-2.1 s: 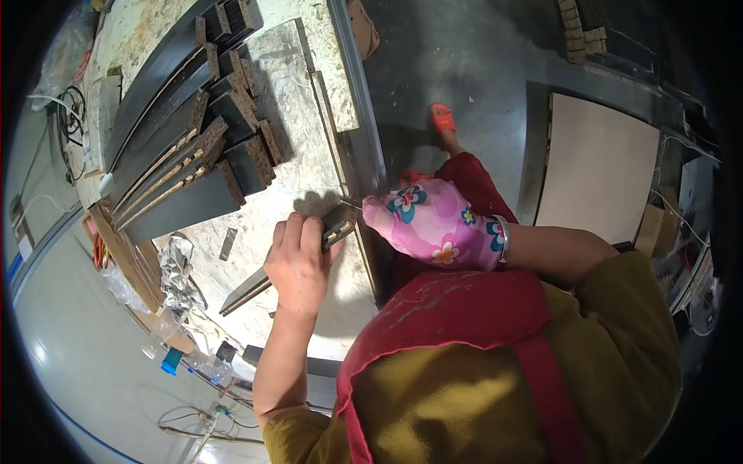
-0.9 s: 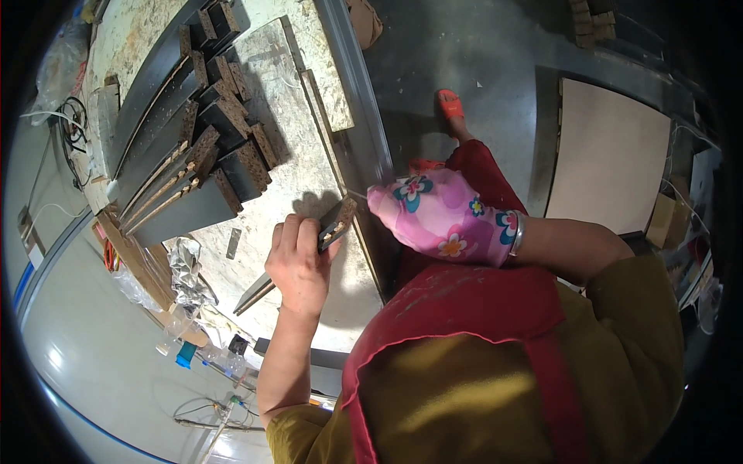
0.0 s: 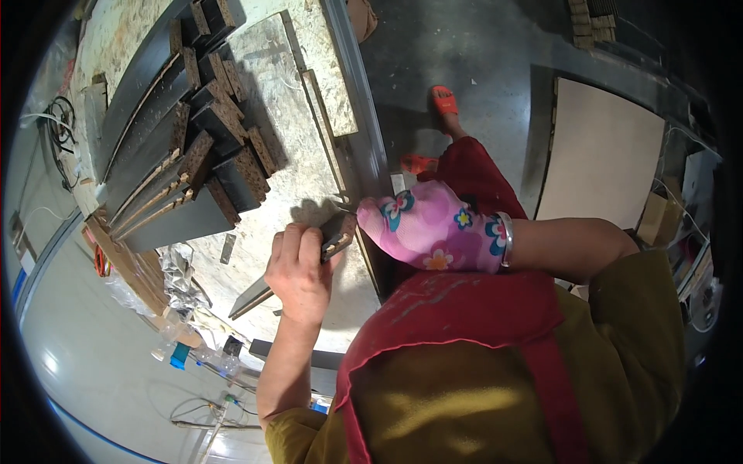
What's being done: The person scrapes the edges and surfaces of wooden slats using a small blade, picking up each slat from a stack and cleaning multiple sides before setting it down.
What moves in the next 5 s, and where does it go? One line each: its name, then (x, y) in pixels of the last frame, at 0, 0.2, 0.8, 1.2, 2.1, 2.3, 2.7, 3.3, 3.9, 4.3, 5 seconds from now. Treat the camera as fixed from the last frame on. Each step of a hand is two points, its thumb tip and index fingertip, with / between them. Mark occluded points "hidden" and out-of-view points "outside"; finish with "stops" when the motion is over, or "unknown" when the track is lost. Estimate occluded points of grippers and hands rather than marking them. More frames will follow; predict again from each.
black wooden slat: (282, 271) (281, 273) (279, 272) (271, 274) (298, 320) (298, 321) (311, 310) (317, 325) (324, 338) (315, 352) (308, 352)
shiny metal scraper blade: (352, 210) (343, 207) (339, 199) (381, 187) (390, 269) (401, 266) (405, 252) (380, 296) (317, 317) (129, 283) (70, 153)
dark metal scraper blade: (228, 248) (228, 248) (228, 248) (228, 248) (228, 248) (228, 248) (228, 248) (228, 248) (228, 248) (228, 248) (294, 324)
left hand: (345, 241)/(316, 234) (338, 238)/(313, 235) (334, 229)/(309, 232) (322, 245)/(296, 244) (349, 324)/(345, 313) (352, 321)/(349, 310) (347, 340)/(343, 330) (397, 314)/(373, 308) (386, 351)/(371, 339) (367, 346)/(349, 338) (328, 305)/(313, 308)
right hand: (380, 226)/(379, 213) (375, 225)/(376, 214) (372, 218)/(368, 203) (392, 203)/(394, 193) (383, 270)/(390, 267) (393, 266)/(400, 266) (397, 253)/(400, 254) (372, 303)/(383, 290) (310, 322)/(323, 311) (124, 288)/(139, 277) (67, 154)/(75, 144)

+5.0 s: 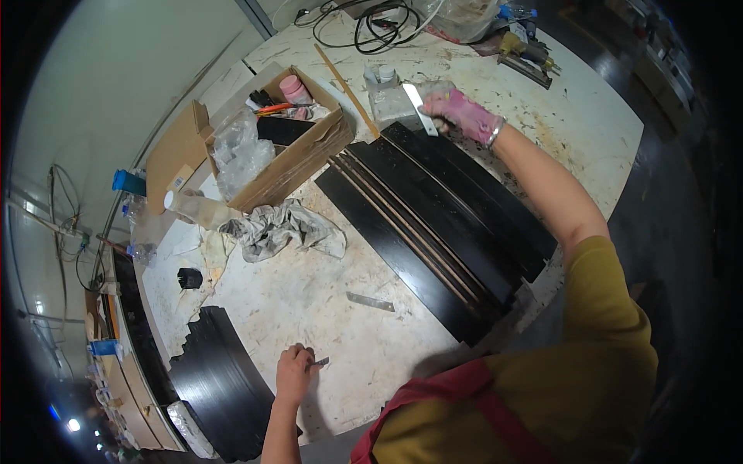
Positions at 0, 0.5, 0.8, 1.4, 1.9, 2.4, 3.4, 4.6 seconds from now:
black wooden slat: (389, 253) (389, 253) (389, 253) (389, 253) (389, 253) (389, 253) (327, 349) (330, 349)
shiny metal scraper blade: (419, 109) (377, 65) (382, 71) hidden hidden hidden hidden hidden
dark metal scraper blade: (316, 362) (318, 366) (320, 368) (322, 311) (356, 275) (311, 240) (307, 225) (300, 317)
worn metal scraper blade: (370, 302) (370, 302) (370, 302) (370, 302) (366, 281) (327, 235) hidden hidden
left hand: (318, 370)/(311, 361) (320, 375)/(312, 370) (324, 377)/(314, 374) (322, 303)/(320, 309) (356, 283)/(351, 276) (378, 232)/(382, 244) (320, 347)/(320, 341) (364, 408)/(325, 413)
right hand: (421, 109)/(425, 116) (379, 64)/(382, 67) (383, 78)/(386, 75) (370, 185)/(361, 175) (427, 223)/(420, 212) (474, 228)/(466, 213) (324, 222)/(323, 214) (327, 300)/(328, 296)

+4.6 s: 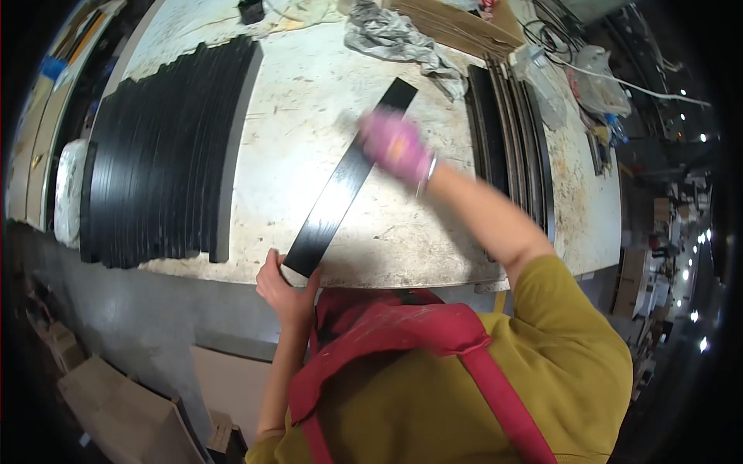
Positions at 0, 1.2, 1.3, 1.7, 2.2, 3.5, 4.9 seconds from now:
black wooden slat: (347, 176) (347, 175) (347, 186) (340, 191) (342, 194) (334, 195) (240, 150)
dark metal scraper blade: (351, 122) (324, 200) (361, 136) (304, 263) (377, 84) (327, 156) (279, 164)
left hand: (314, 272)/(271, 249) (312, 268)/(263, 246) (314, 268)/(272, 243) (293, 281)/(318, 277) (304, 293)/(316, 292) (299, 286)/(309, 285) (242, 261)/(241, 276)
right hand: (385, 132)/(383, 131) (347, 207)/(347, 204) (371, 149)/(374, 150) (334, 240)/(333, 237) (377, 112)/(380, 113) (345, 172)/(348, 168) (280, 162)/(278, 169)

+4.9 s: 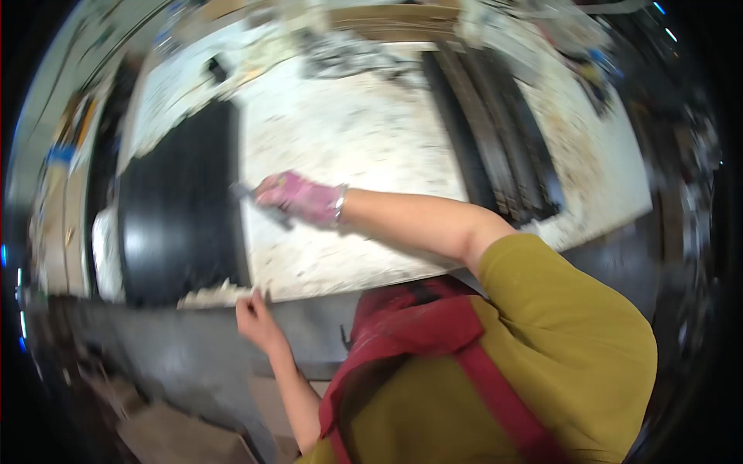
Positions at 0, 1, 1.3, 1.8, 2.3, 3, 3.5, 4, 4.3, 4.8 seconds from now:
black wooden slat: (456, 128) (322, 204) (307, 211) (298, 211) (308, 194) (304, 194) (294, 230) (306, 208) (310, 210) (306, 215)
dark metal scraper blade: (258, 201) (433, 167) (340, 129) (303, 151) (316, 134) (307, 242) (290, 210) (327, 90) (344, 77) (319, 117)
left hand: (260, 287)/(262, 300) (300, 262)/(299, 256) (313, 288)/(281, 272) (317, 292)/(270, 279) (315, 303)/(285, 285) (312, 298)/(283, 280) (289, 308)/(317, 304) (307, 305)/(324, 308) (306, 306)/(320, 313) (303, 300)/(318, 306)
right hand: (261, 198)/(263, 204) (439, 173)/(433, 173) (352, 134)/(358, 137) (315, 182)/(310, 184) (336, 123)/(337, 121) (316, 233)/(323, 232) (322, 213)/(323, 214) (333, 108)/(334, 109) (350, 87)/(354, 89) (332, 140)/(335, 138)

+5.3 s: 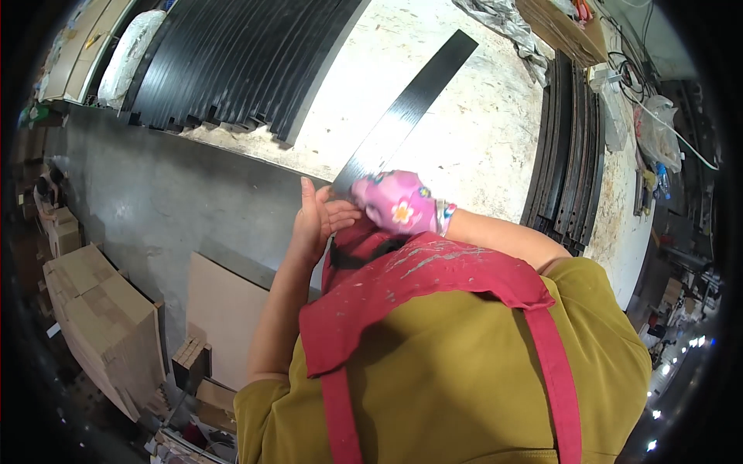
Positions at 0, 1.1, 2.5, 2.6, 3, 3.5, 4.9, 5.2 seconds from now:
black wooden slat: (397, 118) (406, 107) (421, 102) (424, 109) (425, 120) (477, 149) (487, 131) (438, 104)
dark metal scraper blade: (348, 195) (390, 150) (486, 173) (479, 191) (488, 227) (518, 242) (494, 232) (489, 203)
left hand: (302, 176)/(339, 192) (328, 162)/(339, 173) (386, 168)/(362, 143) (396, 170)/(370, 145) (401, 177)/(375, 157) (481, 186)/(466, 190) (493, 154)/(492, 159) (409, 138)/(393, 107)
right hand: (369, 197)/(364, 189) (397, 152)/(399, 160) (484, 179)/(479, 185) (482, 192)/(478, 198) (490, 234)/(486, 236) (518, 254)/(518, 253) (499, 252)/(502, 243) (499, 212)/(497, 209)

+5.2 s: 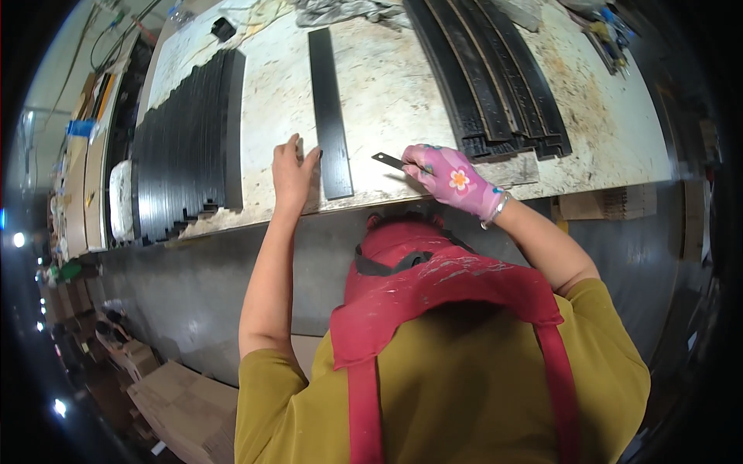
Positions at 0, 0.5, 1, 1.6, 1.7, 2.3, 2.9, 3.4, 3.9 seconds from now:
black wooden slat: (329, 114) (325, 113) (327, 110) (326, 112) (329, 108) (317, 105) (283, 128) (271, 146) (271, 152)
dark metal scraper blade: (395, 162) (341, 181) (340, 185) (327, 98) (330, 80) (347, 124) (336, 136) (283, 194) (290, 94)
left hand: (322, 154)/(299, 139) (357, 196)/(303, 175) (355, 198)/(299, 181) (354, 198)/(303, 181) (355, 198)/(303, 182) (338, 191)/(300, 177) (283, 215)/(284, 210) (280, 240)/(288, 238) (281, 255)/(286, 251)
right hand: (408, 164)/(410, 163) (358, 181)/(354, 176) (354, 173)/(348, 171) (341, 105)/(345, 106) (339, 92)/(344, 95) (359, 132)/(364, 134) (337, 137)/(339, 144) (295, 186)/(295, 184) (314, 80)/(310, 82)

